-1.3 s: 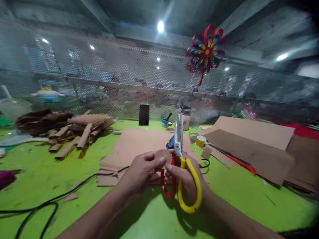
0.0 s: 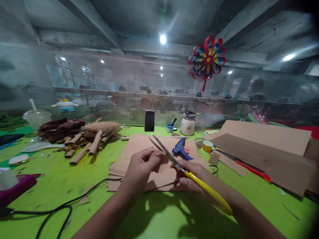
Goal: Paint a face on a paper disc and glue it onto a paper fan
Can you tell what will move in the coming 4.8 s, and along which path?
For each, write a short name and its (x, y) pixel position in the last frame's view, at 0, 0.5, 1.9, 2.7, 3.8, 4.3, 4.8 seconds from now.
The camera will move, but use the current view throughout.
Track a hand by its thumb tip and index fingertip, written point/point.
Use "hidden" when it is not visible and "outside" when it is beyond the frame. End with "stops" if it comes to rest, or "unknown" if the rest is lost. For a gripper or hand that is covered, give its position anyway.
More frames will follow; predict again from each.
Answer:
small brown paper disc: (159, 157) (159, 158) (161, 157) (167, 165) (139, 145) (135, 139) (129, 144)
red and yellow scissors: hidden hidden hidden hidden (236, 147) (263, 191) (282, 195)
left hand: (164, 155)/(162, 162) (164, 156)/(163, 161) (164, 153)/(162, 156) (170, 159)/(169, 166) (140, 137)/(142, 138) (134, 133)/(136, 132) (125, 134)/(127, 135)
right hand: (179, 182)/(172, 173) (177, 181)/(170, 171) (181, 158)/(177, 169) (176, 170)/(174, 162) (197, 145)/(197, 144) (248, 168)/(249, 162) (189, 174)/(184, 168)

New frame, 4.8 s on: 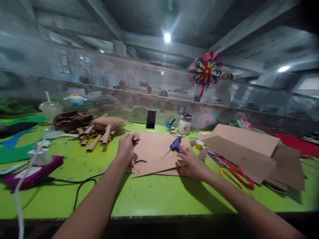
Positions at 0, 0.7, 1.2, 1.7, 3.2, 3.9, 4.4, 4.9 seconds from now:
small brown paper disc: (136, 137) (136, 137) (157, 149) (156, 150) (154, 144) (162, 159) (162, 157) (164, 154)
long brown paper strip: (159, 167) (203, 190) (231, 155) (221, 159) (217, 155) stops
blue hot glue gun: (176, 145) (176, 145) (176, 145) (176, 145) (176, 144) (193, 135) (194, 143) (193, 144)
left hand: (133, 130)/(134, 130) (136, 130)/(137, 131) (157, 145)/(158, 146) (158, 147)/(158, 149) (154, 141)/(154, 140) (163, 153)/(162, 154) stops
right hand: (182, 163)/(178, 159) (199, 152)/(196, 154) (227, 151)/(225, 145) (209, 139)/(209, 137) (177, 150)/(177, 146) (191, 138)/(192, 135) (194, 145)/(190, 148) (194, 146)/(190, 150)

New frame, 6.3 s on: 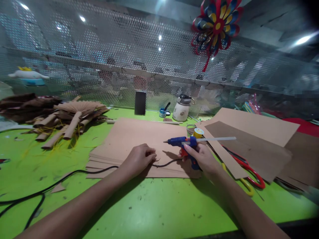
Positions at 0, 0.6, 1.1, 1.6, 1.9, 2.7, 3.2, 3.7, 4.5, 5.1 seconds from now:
small brown paper disc: (155, 158) (163, 176) (160, 177) (157, 154) (166, 164) (166, 175) (167, 178) (168, 180) (158, 184) (157, 186)
blue hot glue gun: (186, 143) (191, 139) (188, 140) (185, 132) (150, 115) (137, 126) stops
small blue paint jar: (162, 114) (162, 114) (162, 114) (162, 114) (162, 114) (162, 114) (163, 109) (163, 105) (184, 183) (182, 197)
black marker with blue tip: (166, 107) (166, 107) (166, 107) (166, 107) (166, 107) (166, 107) (167, 102) (168, 97) (190, 163) (188, 174)
left hand: (157, 155)/(154, 153) (164, 176)/(163, 181) (155, 179)/(158, 184) (152, 158)/(153, 161) (155, 175)/(158, 179) (157, 182)/(155, 189) unknown
right hand: (183, 144)/(182, 151) (188, 142)/(187, 144) (187, 145)/(184, 147) (181, 133)/(179, 135) (152, 119)/(150, 116) (145, 119)/(146, 113) unknown

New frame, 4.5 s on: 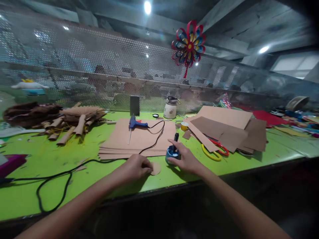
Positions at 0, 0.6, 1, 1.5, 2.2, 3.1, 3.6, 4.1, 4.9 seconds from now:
small brown paper disc: (155, 169) (154, 170) (164, 165) stops
small blue paint jar: (172, 155) (171, 161) (171, 160) (169, 141) (166, 141) stops
black marker with blue tip: (175, 141) (174, 146) (174, 145) (172, 128) (168, 129) (171, 130) (174, 128) (178, 127) (177, 135)
left hand: (155, 171)/(151, 171) (154, 183)/(156, 174) (163, 196)/(159, 172) (166, 193)/(164, 170) (179, 188)/(174, 163) (176, 187)/(170, 166) (173, 188)/(169, 167) (176, 185)/(169, 167) (177, 187)/(170, 166)
right hand: (170, 159)/(168, 140) (170, 160)/(173, 141) (169, 158)/(173, 142) (166, 144)/(170, 127) (165, 129)/(166, 134) (168, 129)/(172, 133) (174, 125)/(177, 128) (180, 121)/(181, 125) (178, 131)/(178, 134)

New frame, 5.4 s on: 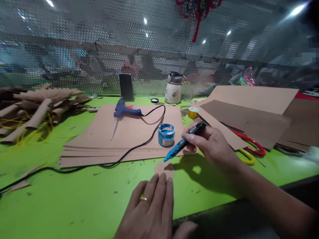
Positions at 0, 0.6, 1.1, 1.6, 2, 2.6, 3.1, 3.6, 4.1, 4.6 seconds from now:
black marker with blue tip: (184, 141) (182, 147) (183, 148) (182, 149) (182, 150) (182, 151) (182, 149) stops
left hand: (186, 224)/(172, 179) (184, 226)/(172, 183) (182, 224)/(172, 183) (181, 223)/(172, 182) (179, 222)/(171, 182) (179, 221)/(172, 183) (176, 217)/(173, 183) (179, 219)/(172, 182) (178, 218)/(171, 182) (176, 213)/(171, 182)
right hand: (186, 136)/(186, 138) (182, 145)/(183, 147) (182, 147)/(182, 149) (182, 149)/(182, 150) (182, 150)/(181, 150) (182, 153)/(182, 152) (179, 147)/(185, 150) (176, 146)/(186, 151) (176, 145)/(188, 150) (176, 137)/(185, 145)

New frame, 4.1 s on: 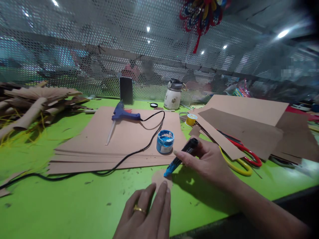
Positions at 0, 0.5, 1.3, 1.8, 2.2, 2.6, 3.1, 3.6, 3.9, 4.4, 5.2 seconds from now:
black marker with blue tip: (180, 158) (179, 156) (182, 159) (184, 165) (186, 172) (187, 159) (184, 162) (185, 165) (184, 164) (185, 164) (190, 154)
left hand: (175, 234)/(169, 193) (173, 229)/(169, 193) (177, 236)/(169, 192) (175, 236)/(170, 193) (166, 222)/(170, 193) (173, 231)/(170, 193) (179, 238)/(169, 193) (177, 236)/(171, 193) (176, 235)/(170, 192) (178, 238)/(171, 192) (177, 238)/(169, 192)
right hand: (176, 154)/(188, 159) (176, 146)/(185, 154) (180, 157)/(184, 160) (184, 167)/(183, 167) (187, 181)/(183, 176) (184, 157)/(187, 159) (183, 163)/(182, 163) (186, 169)/(184, 168) (185, 167)/(183, 167) (185, 167)/(184, 167) (190, 148)/(191, 152)

